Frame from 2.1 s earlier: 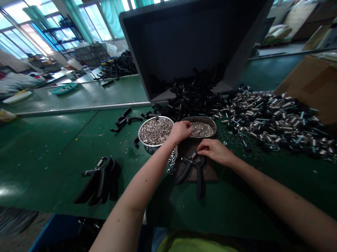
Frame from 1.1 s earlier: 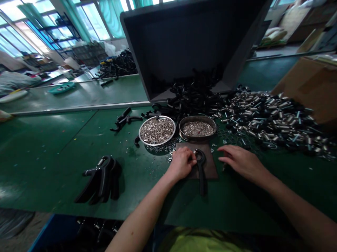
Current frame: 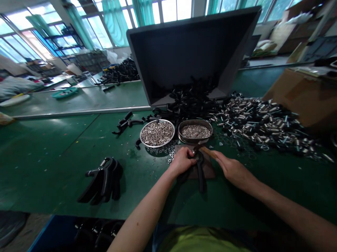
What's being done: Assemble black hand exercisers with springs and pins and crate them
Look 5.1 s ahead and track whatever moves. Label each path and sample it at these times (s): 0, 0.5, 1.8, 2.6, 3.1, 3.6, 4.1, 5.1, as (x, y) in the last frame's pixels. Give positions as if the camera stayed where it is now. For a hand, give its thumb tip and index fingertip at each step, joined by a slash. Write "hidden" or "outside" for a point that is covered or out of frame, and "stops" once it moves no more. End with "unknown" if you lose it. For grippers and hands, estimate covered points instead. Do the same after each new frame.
black hand exerciser: (197, 166) (193, 168) (101, 177) (96, 173) stops
hammer with wooden handle: (210, 154) (212, 165) hidden (268, 179) stops
black plastic exerciser handle: hidden hidden hidden hidden (201, 137) (153, 159) (172, 157) (166, 167)
steel coil spring: hidden hidden hidden hidden hidden hidden (225, 144) (206, 166)
left hand: (194, 162)/(192, 157) (189, 171)/(185, 169) (93, 174)/(89, 174) (177, 162)/(179, 159) (194, 155)/(192, 149) (164, 154)/(161, 154) (167, 158)/(172, 154) (162, 168)/(167, 164)
right hand: (218, 157)/(210, 150) (223, 170)/(212, 160) unknown

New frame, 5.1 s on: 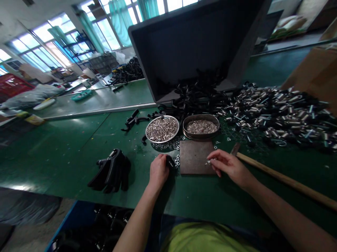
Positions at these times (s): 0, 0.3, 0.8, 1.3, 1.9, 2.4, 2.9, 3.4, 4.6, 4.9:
black plastic exerciser handle: (170, 162) (178, 167) (186, 175) (195, 177) (196, 176) (198, 176) (198, 169) (187, 174) (187, 169) (187, 168)
steel coil spring: (210, 162) (203, 168) (199, 163) (201, 163) (205, 166) (196, 156) (202, 162) (178, 156) stops
adjusting screw with black knob: hidden hidden hidden hidden hidden hidden hidden (217, 140) (191, 166) (193, 166)
left hand: (166, 163)/(171, 159) (188, 168)/(185, 164) (192, 174)/(195, 169) (208, 174)/(204, 171) (209, 180)/(205, 177) (195, 155)/(206, 169) (200, 165)/(203, 177) (183, 155)/(187, 162) (185, 159)/(186, 163) (183, 158)/(185, 162)
right hand: (209, 160)/(208, 159) (201, 171)/(199, 166) (197, 165)/(196, 162) (201, 165)/(196, 162) (227, 134)/(228, 135) (202, 159)/(201, 161) (225, 136)/(222, 135) (223, 139)/(220, 135) (195, 164)/(188, 163) (193, 163)/(188, 162)

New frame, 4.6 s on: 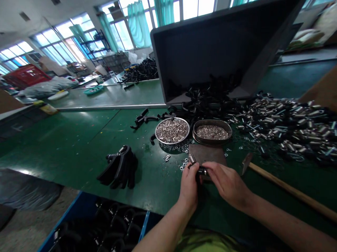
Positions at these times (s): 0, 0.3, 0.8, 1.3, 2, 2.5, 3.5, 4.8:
black plastic exerciser handle: (200, 174) (199, 173) (198, 166) (194, 160) (201, 167) (201, 167) (202, 169) (204, 164)
steel coil spring: (192, 160) (192, 158) (192, 155) (191, 147) (205, 158) (205, 159) (207, 159) (205, 152)
adjusting screw with black knob: (204, 172) (206, 171) (205, 167) (201, 162) hidden hidden hidden hidden
left hand: (197, 163)/(198, 168) (196, 163)/(197, 167) (196, 160)/(197, 164) (206, 163)/(187, 155) (208, 178)/(199, 163) (206, 178)/(199, 162) (207, 179)/(203, 158) (203, 159)/(204, 156)
right hand: (209, 170)/(200, 168) (207, 169)/(201, 166) (204, 171)/(204, 160) unknown

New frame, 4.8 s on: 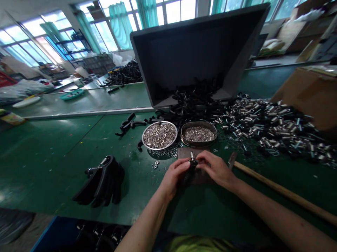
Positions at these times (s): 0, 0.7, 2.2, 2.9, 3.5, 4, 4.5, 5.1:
hammer with wooden handle: (276, 187) (276, 186) (265, 177) stops
black plastic exerciser handle: (192, 168) (197, 176) (190, 168) (172, 167) (189, 165) (200, 164) (203, 171) (206, 187)
steel coil spring: (192, 155) (202, 167) (197, 157) (171, 156) (189, 152) (201, 150) (205, 153) (200, 166)
black hooked exerciser handle: hidden hidden hidden hidden hidden (151, 109) (184, 163) (184, 178)
adjusting screw with black knob: hidden hidden hidden hidden hidden hidden (219, 169) (219, 183)
left hand: (190, 163)/(192, 160) (202, 189)/(194, 171) (199, 171)/(190, 163) (167, 169)/(167, 164) (147, 118)/(149, 116) (152, 112)/(151, 108) (187, 171)/(185, 164) (210, 197)/(200, 191)
right hand: (198, 162)/(197, 163) (249, 175)/(256, 175) (199, 181)/(198, 168) (175, 170)/(174, 159) unknown

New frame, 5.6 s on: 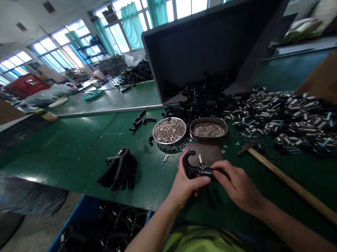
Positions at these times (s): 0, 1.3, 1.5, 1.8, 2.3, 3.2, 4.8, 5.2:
hammer with wooden handle: (287, 180) (287, 180) (287, 180) (287, 180) (287, 180) (278, 171) (245, 149) (245, 149)
black plastic exerciser handle: (210, 185) (205, 177) (205, 177) (205, 177) (205, 177) (205, 176) (192, 166) (192, 165)
steel coil spring: (201, 160) (198, 157) (198, 157) (198, 157) (198, 157) (198, 156) (203, 154) (203, 153)
black hooked exerciser handle: (190, 171) (189, 171) (189, 171) (189, 171) (189, 171) (194, 157) (208, 168) (210, 170)
adjusting screw with black knob: hidden (210, 165) (210, 165) (210, 165) (210, 165) (210, 164) (190, 155) hidden
left hand: (209, 179)/(189, 152) (174, 135)/(174, 134) (173, 134)/(174, 135) (169, 134)/(170, 131) (187, 154)/(186, 157) (199, 162)/(196, 163) (211, 180)/(207, 167) (197, 144)/(198, 141)
right hand: (214, 168)/(208, 170) (177, 131)/(177, 134) (175, 130)/(175, 132) (186, 132)/(183, 132) (195, 148)/(196, 151) (268, 166)/(272, 166) (226, 137)/(223, 137) (206, 128)/(206, 129)

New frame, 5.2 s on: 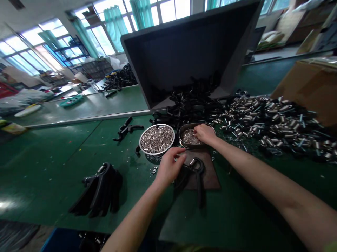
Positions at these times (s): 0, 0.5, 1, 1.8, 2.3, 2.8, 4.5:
hammer with wooden handle: (233, 164) (233, 164) (233, 164) (259, 178) (269, 183) (221, 161) (227, 176)
black plastic exerciser handle: (182, 177) (183, 178) (183, 178) (182, 180) (182, 182) hidden (84, 193)
steel coil spring: (193, 162) (193, 162) (193, 162) (193, 161) (194, 160) hidden (86, 174)
black hooked exerciser handle: (201, 181) (200, 181) (200, 181) (200, 182) (200, 180) hidden (96, 184)
left hand: (186, 155)/(187, 150) (190, 131)/(191, 132) (185, 148)/(183, 147) (195, 172)/(194, 170) (195, 171)/(192, 167) unknown
right hand: (195, 134)/(195, 135) (202, 140)/(200, 139) (195, 158)/(195, 159) (197, 159)/(195, 158) (257, 178)/(264, 181) (221, 163)/(212, 153) unknown

